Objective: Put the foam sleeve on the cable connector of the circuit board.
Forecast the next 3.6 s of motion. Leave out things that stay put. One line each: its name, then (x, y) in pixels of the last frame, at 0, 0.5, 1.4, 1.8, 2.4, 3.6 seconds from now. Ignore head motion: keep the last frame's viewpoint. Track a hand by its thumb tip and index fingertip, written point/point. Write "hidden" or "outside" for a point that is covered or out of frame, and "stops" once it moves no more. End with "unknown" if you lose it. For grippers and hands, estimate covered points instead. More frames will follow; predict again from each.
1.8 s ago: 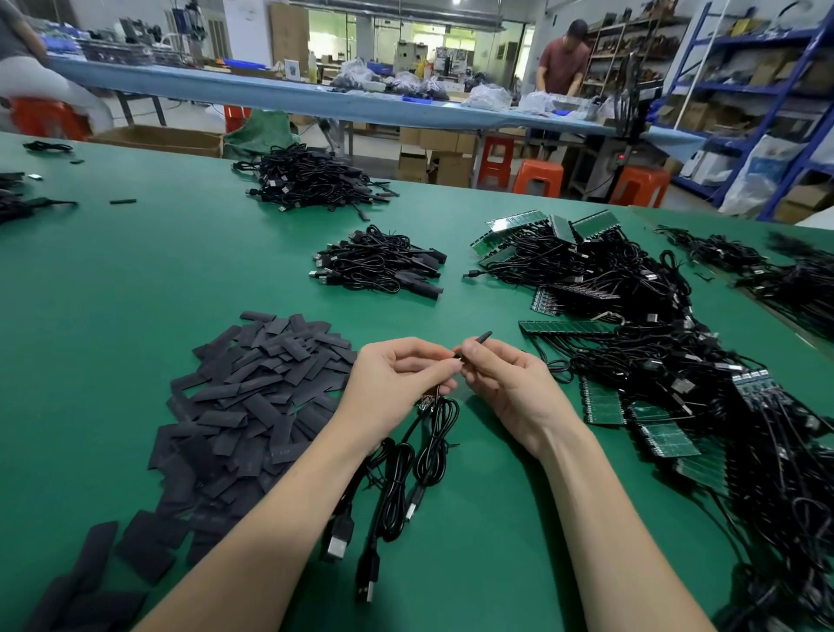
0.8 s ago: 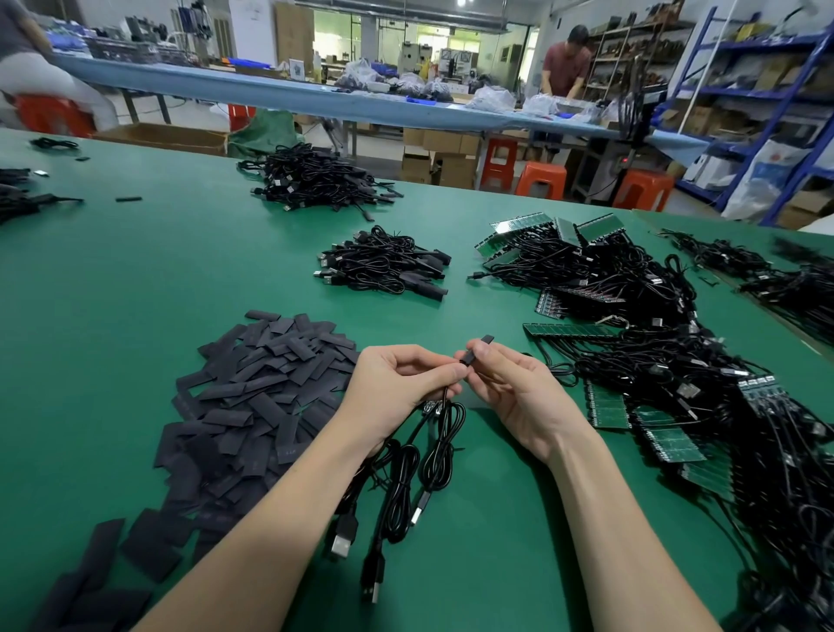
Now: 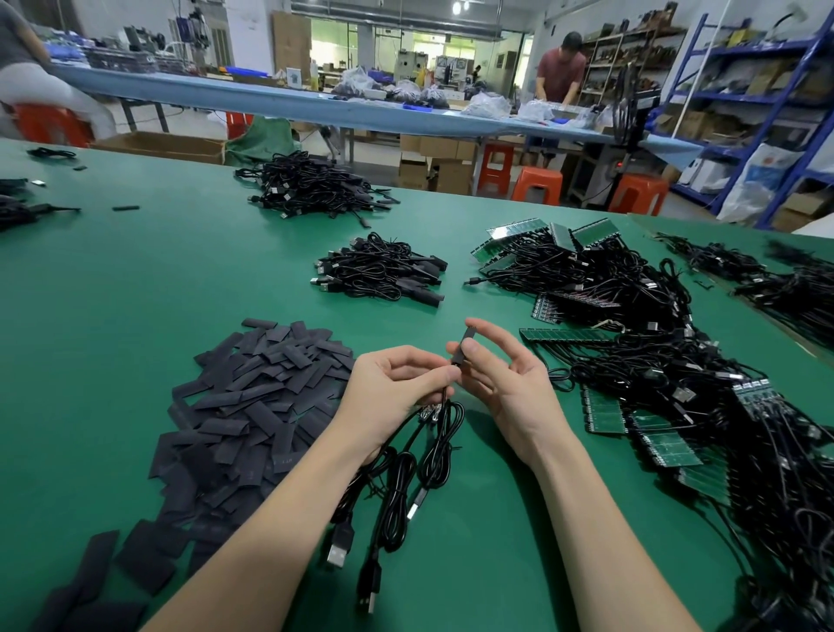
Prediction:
coiled black USB cable with small circuit board: (438, 446) (439, 446) (444, 421) (396, 267) (382, 266) hidden
dark gray foam sleeve: (464, 347) (465, 347) (495, 334) (465, 253) hidden hidden
left hand: (459, 375)/(453, 370) (461, 375)/(454, 371) (472, 395)/(472, 370) (406, 277)/(415, 261) (395, 321)/(382, 312) (433, 361)/(445, 357)
right hand: (465, 345)/(462, 323) (465, 343)/(465, 323) (507, 322)/(509, 311) (493, 332)/(472, 341) (479, 343)/(463, 350) (440, 360)/(438, 358)

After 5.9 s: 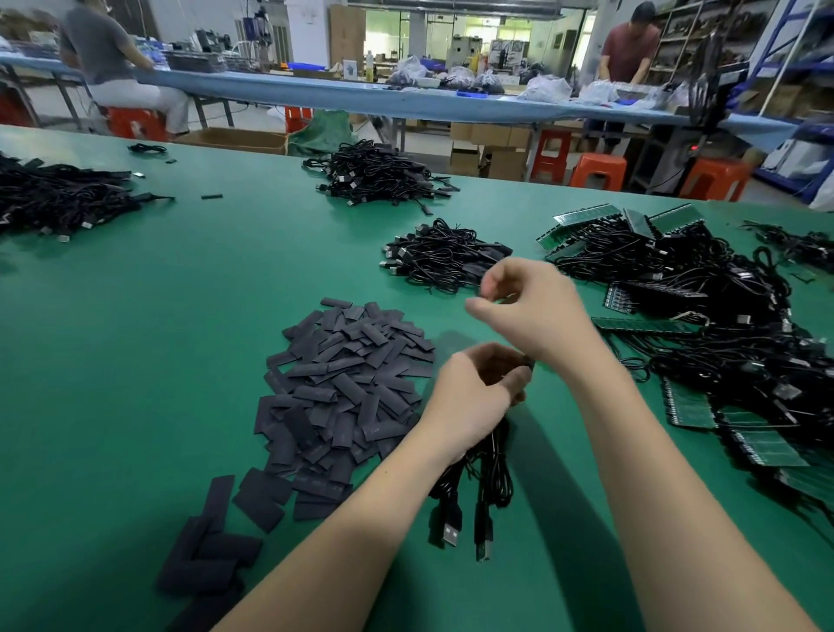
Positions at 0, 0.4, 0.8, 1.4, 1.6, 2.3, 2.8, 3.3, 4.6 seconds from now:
dark gray foam sleeve: (493, 295) (592, 298) (567, 321) (560, 326) (569, 342) (555, 355) (556, 345) (550, 348) (537, 346)
right hand: (471, 301)/(482, 300) (578, 296)/(583, 282) (564, 319)/(554, 315) (549, 332)/(547, 325) (564, 346)/(555, 338) (545, 364)/(536, 354) (548, 347)/(541, 347) (545, 347)/(536, 353) (535, 339)/(533, 321)

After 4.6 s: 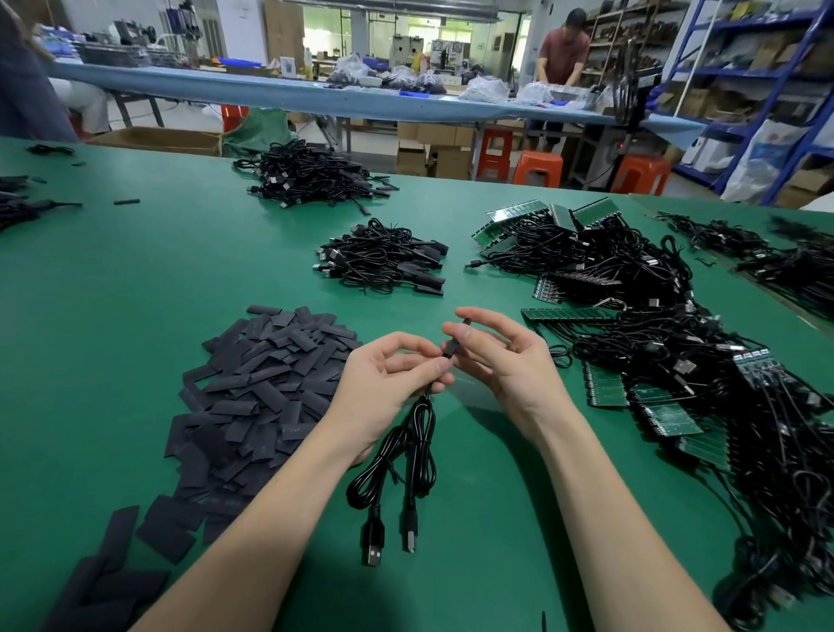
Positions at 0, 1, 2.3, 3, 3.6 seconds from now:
coiled black USB cable with small circuit board: (420, 448) (421, 448) (421, 446) (431, 371) (392, 246)
dark gray foam sleeve: (456, 339) (451, 338) (447, 339) (469, 292) hidden
left hand: (452, 367)/(441, 357) (445, 363)/(438, 358) (443, 363)/(435, 358) (452, 345)/(433, 328) (373, 250)/(384, 233)
right hand: (453, 332)/(452, 314) (446, 326)/(452, 313) (446, 328)/(450, 313) (502, 310)/(476, 317) (471, 322)/(448, 346)

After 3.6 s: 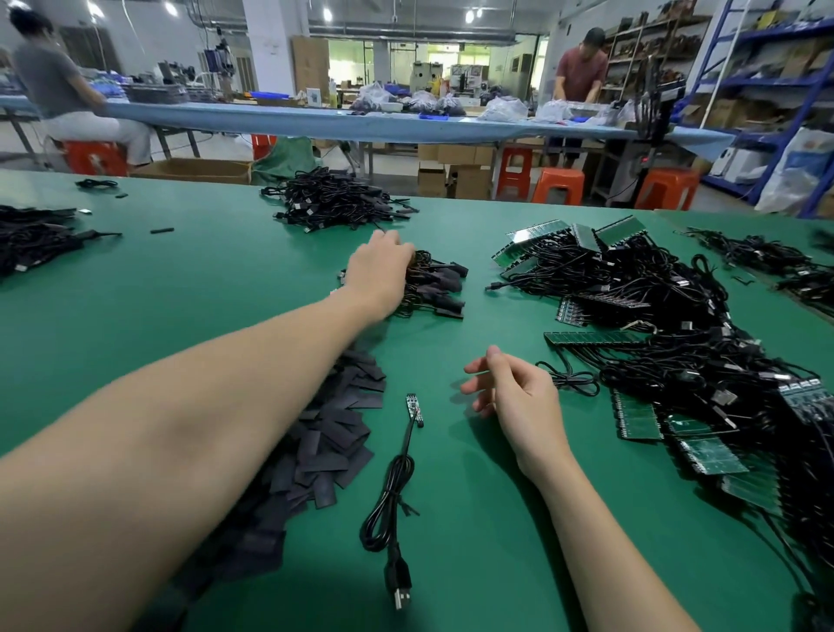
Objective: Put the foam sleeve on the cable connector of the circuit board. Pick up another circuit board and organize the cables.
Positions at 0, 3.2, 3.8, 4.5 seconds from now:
coiled black USB cable with small circuit board: (387, 503) (400, 487) (399, 485) (396, 494)
dark gray foam sleeve: hidden (478, 320) (482, 344) (482, 346)
left hand: (392, 276)/(403, 258) (451, 382)/(451, 380) (448, 376)/(450, 370) (456, 386)/(455, 380)
right hand: (491, 349)/(468, 374) (464, 335)/(475, 337) (470, 346)/(466, 344) (470, 346)/(465, 352)

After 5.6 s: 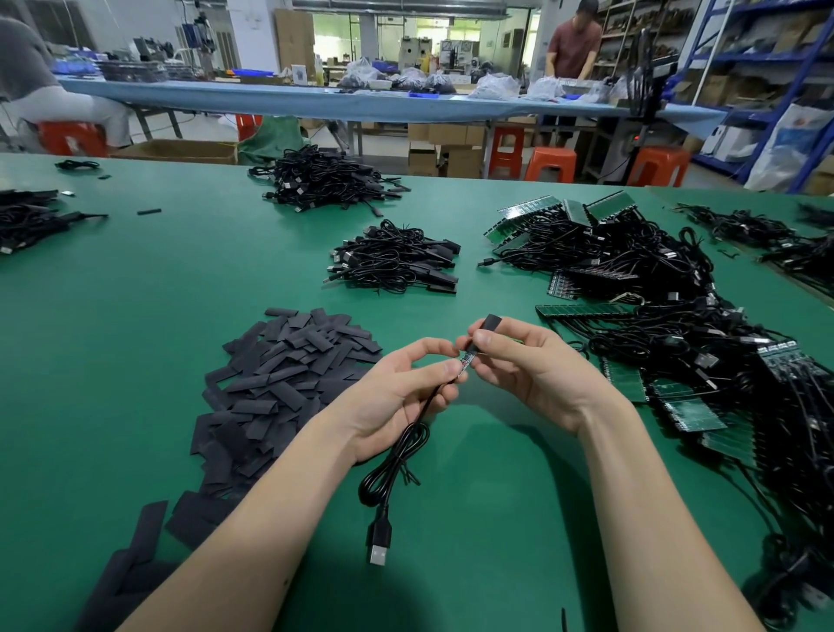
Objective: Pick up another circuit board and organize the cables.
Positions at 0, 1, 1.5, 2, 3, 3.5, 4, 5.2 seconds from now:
coiled black USB cable with small circuit board: (392, 464) (414, 437) (414, 440) (414, 440) (417, 432) (417, 433) (415, 436) (408, 253)
dark gray foam sleeve: (485, 330) (485, 333) (480, 339) (475, 341) (465, 335) (463, 337) (462, 343) (478, 253)
left hand: (460, 369)/(463, 353) (464, 367)/(458, 362) (464, 368)/(463, 363) (465, 368)/(449, 363) (458, 360)/(444, 355) (461, 361)/(446, 356) (460, 364)/(446, 360) (420, 251)/(421, 239)
right hand: (477, 336)/(469, 330) (479, 331)/(469, 329) (470, 338)/(463, 342) (462, 343)/(457, 354) (464, 329)/(460, 315) (464, 329)/(462, 318) (462, 335)/(459, 324) (486, 325)/(497, 309)

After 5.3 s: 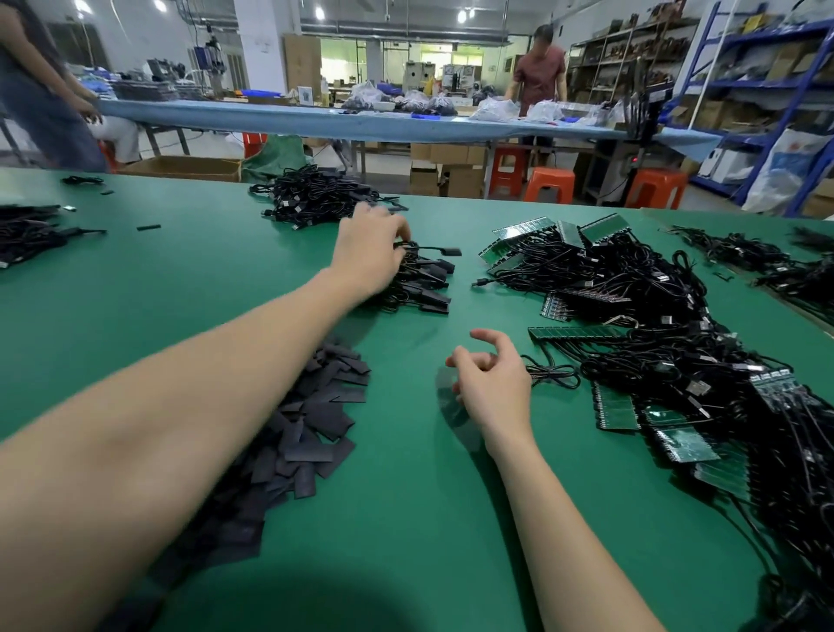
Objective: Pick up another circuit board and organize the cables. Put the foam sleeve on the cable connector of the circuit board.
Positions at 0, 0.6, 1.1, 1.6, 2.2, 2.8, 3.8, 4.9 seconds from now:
coiled black USB cable with small circuit board: (387, 254) (373, 266) hidden hidden hidden hidden hidden hidden
green circuit board panel with black cables: (610, 356) (610, 356) (610, 356) (610, 356) (609, 339) (566, 290) (527, 299) (456, 420)
left hand: (402, 246)/(403, 235) (435, 310)/(431, 301) (470, 342)/(464, 346) (540, 315)/(522, 335) (563, 313)/(561, 312) (522, 254)/(529, 253) (508, 229)/(513, 231) (401, 280)/(461, 305)
right hand: (460, 350)/(467, 334) (458, 358)/(455, 347) (488, 353)/(480, 358) (565, 358)/(565, 352) (579, 351)/(589, 342) (625, 321)/(629, 329) (622, 307)/(586, 315) (467, 390)/(464, 432)

